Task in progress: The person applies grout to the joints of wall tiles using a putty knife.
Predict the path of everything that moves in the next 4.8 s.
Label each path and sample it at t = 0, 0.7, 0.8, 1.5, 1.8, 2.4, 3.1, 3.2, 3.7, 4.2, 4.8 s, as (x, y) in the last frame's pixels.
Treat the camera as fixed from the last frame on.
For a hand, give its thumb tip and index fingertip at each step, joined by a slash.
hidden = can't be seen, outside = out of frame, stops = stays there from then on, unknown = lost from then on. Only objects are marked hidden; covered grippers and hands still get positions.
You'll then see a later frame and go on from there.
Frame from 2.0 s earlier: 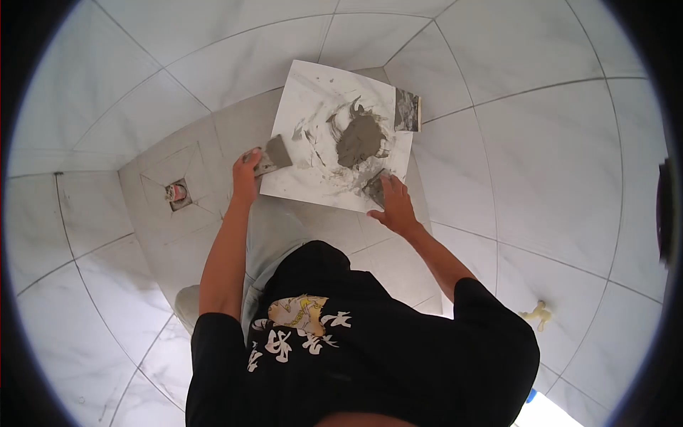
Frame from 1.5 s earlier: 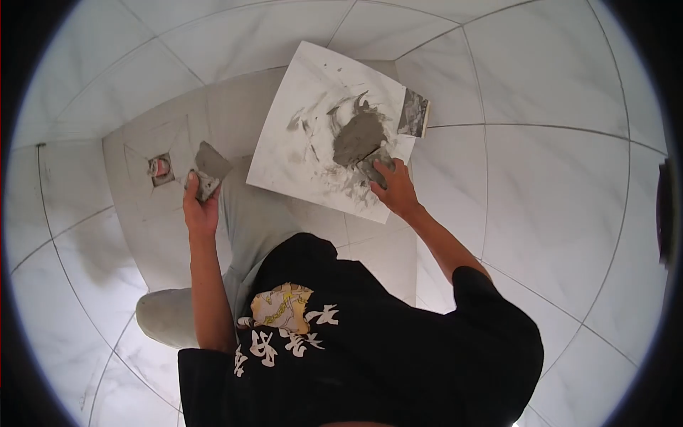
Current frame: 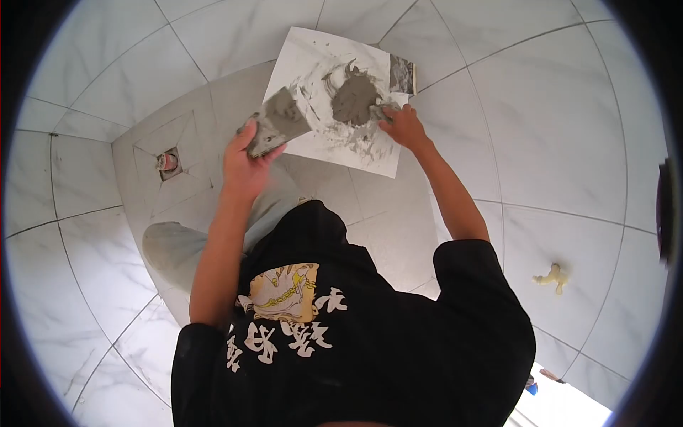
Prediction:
putty knife with grout-crusted pale grip: (275, 123) (242, 144) (249, 143) (323, 123) (315, 124) (228, 147) (138, 160) (94, 211) (79, 262) (57, 304) (79, 274)
putty knife with dark grip: (384, 113) (378, 119) (373, 112) (385, 117) (393, 112) (381, 109) (225, 94) (171, 97) (101, 182) (99, 237) (70, 212)
left hand: (248, 122)/(262, 117) (220, 144)/(231, 138) (228, 143)/(238, 138) (298, 108)/(321, 107) (282, 112)/(308, 107) (201, 147)/(217, 139) (115, 173)/(130, 152) (78, 224)/(86, 197) (76, 279)/(73, 265) (62, 316)/(50, 299) (76, 299)/(77, 278)
right hand: (382, 124)/(385, 109) (372, 135)/(368, 119) (368, 133)/(365, 116) (379, 150)/(374, 111) (393, 131)/(388, 106) (383, 122)/(375, 104) (182, 165)/(146, 119) (144, 164)/(111, 136) (59, 208)/(64, 210) (59, 243)/(58, 273) (45, 280)/(33, 255)

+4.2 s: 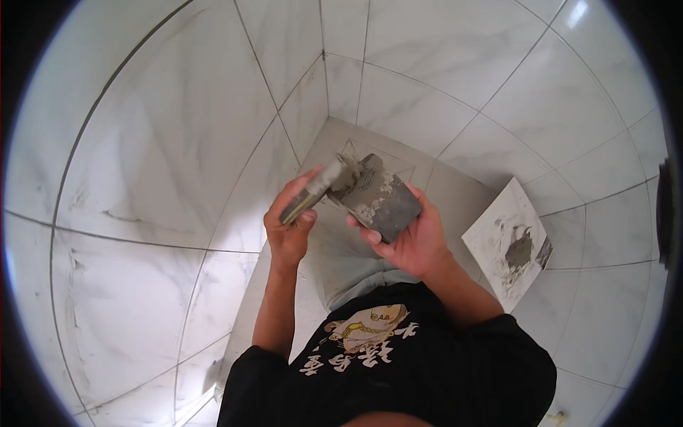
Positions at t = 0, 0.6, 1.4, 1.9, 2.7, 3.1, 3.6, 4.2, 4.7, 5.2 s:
putty knife with grout-crusted pale grip: (314, 191) (360, 206) (363, 166) (341, 134) (323, 182) (300, 178) (300, 183) (300, 175) (292, 170) (297, 189)
putty knife with dark grip: (376, 199) (420, 174) (428, 131) (449, 88) hidden hidden hidden hidden hidden hidden
left hand: (307, 205)/(301, 173) (326, 212)/(342, 201) (337, 181)/(344, 162) (308, 138)/(324, 126) (303, 188)/(314, 184) (286, 188)/(292, 182) (279, 187)/(293, 183) (278, 179)/(294, 173) (278, 173)/(284, 171) (276, 190)/(288, 188)
right hand: (410, 180)/(362, 183) (452, 206)/(413, 158) (445, 130)/(413, 127) (469, 134)/(437, 78) unknown

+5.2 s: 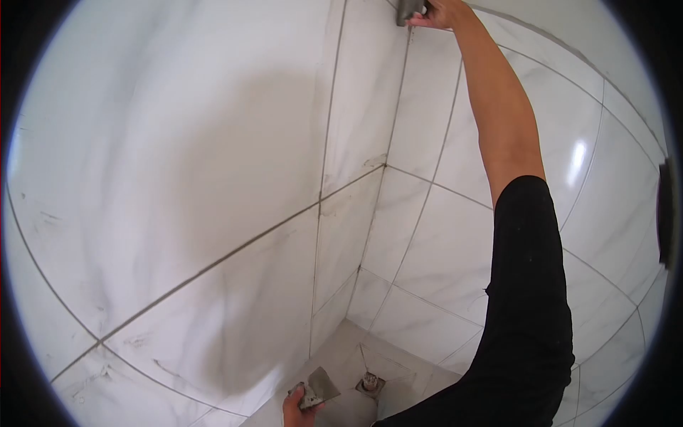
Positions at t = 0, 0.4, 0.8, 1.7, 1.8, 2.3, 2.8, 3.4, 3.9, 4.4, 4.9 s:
putty knife with grout-crusted pale grip: (317, 390) (342, 392) (325, 391) (329, 375) (338, 379) (312, 372) (327, 402) (296, 404) (305, 402) (299, 402) (301, 397)
putty knife with dark grip: (410, 11) (423, 13) (425, 38) (431, 303) (430, 351) (406, 290) (392, 3) outside outside outside outside
left hand: (300, 388)/(307, 385) (337, 400)/(332, 388) (310, 392)/(320, 384) (303, 380)/(316, 368) (310, 381)/(326, 369) (290, 373)/(305, 359) (318, 406)/(318, 396) (299, 412)/(285, 398) (309, 411)/(294, 395) (303, 413)/(288, 398) (283, 399)/(288, 393)
right hand: outside (419, 1)/(419, 7) (428, 26)/(419, 42) (456, 320)/(415, 287) (450, 365)/(415, 332) (424, 311)/(394, 281) (385, 7)/(401, 3) outside outside (388, 5)/outside (416, 6)/outside

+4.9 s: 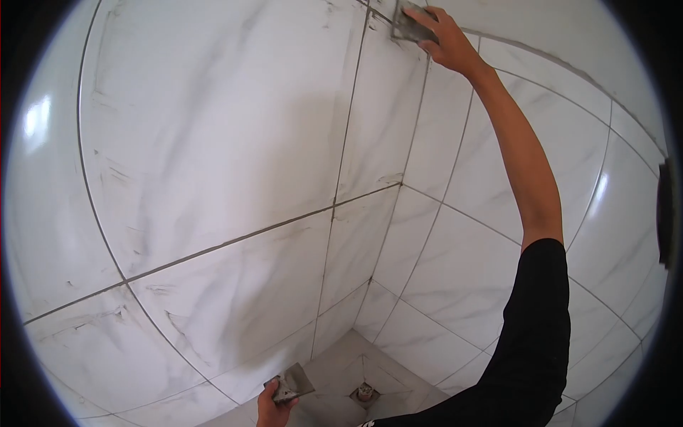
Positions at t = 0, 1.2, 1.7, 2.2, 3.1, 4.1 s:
putty knife with grout-crusted pale grip: (290, 384) (298, 374) (301, 397) (308, 397) (316, 397) (418, 364)
putty knife with dark grip: (413, 23) (436, 52) (391, 9) (423, 27) (463, 56) (457, 355)
left hand: (273, 383)/(279, 379) (290, 374)/(285, 366) (282, 397)/(293, 390) unknown
right hand: (424, 40)/(405, 12) (435, 36)/(433, 49) outside/(392, 1) unknown

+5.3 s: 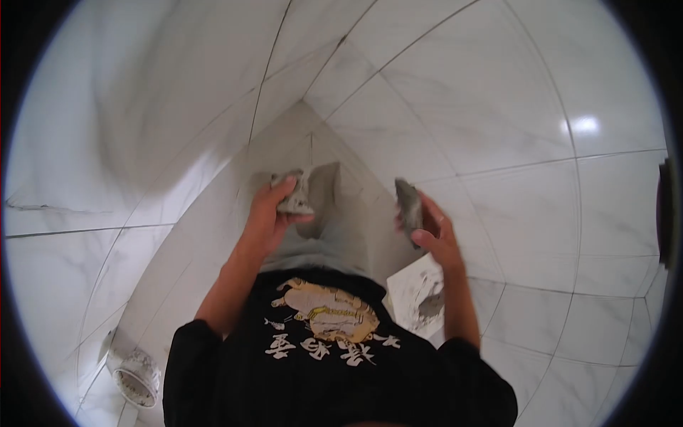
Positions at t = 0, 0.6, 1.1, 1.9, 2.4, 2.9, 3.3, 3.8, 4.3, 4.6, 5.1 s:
putty knife with grout-crusted pale grip: (304, 192) (313, 172) (295, 182) (283, 161) (285, 164) (284, 169) (285, 174) stops
putty knife with dark grip: (409, 210) (435, 178) (615, 84) hidden hidden hidden hidden hidden hidden hidden hidden
left hand: (286, 179)/(301, 179) (290, 162)/(305, 155) (280, 178)/(282, 166) (275, 168)/(269, 158) (270, 166)/(266, 167) (271, 162)/(272, 166) (282, 174)/(282, 167) (277, 171)/(274, 165) (289, 183)/(279, 164) stops
right hand: (418, 232)/(408, 199) (445, 199)/(426, 163) (637, 112)/(606, 64) unknown

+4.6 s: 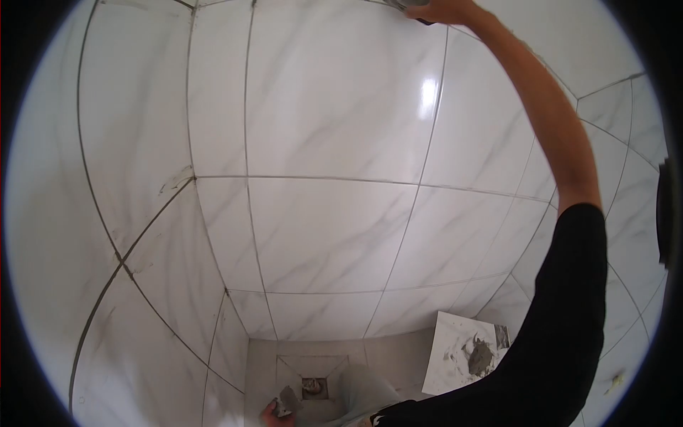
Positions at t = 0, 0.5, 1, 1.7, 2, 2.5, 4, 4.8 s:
putty knife with dark grip: (412, 7) (319, 1) (448, 32) (431, 24) (342, 6) (437, 39) outside (206, 9)
left hand: (291, 407)/(275, 399) (290, 407)/(276, 400) (291, 406)/(277, 403) (294, 409)/(274, 402) (296, 409)/(276, 401) (288, 404)/(278, 400) (276, 407)/(272, 401) (278, 408)/(264, 401)
right hand: (415, 19)/outside (320, 19)/outside (458, 38)/(458, 24) (428, 3)/(429, 22) outside (431, 38)/(447, 45) outside (198, 23)/outside

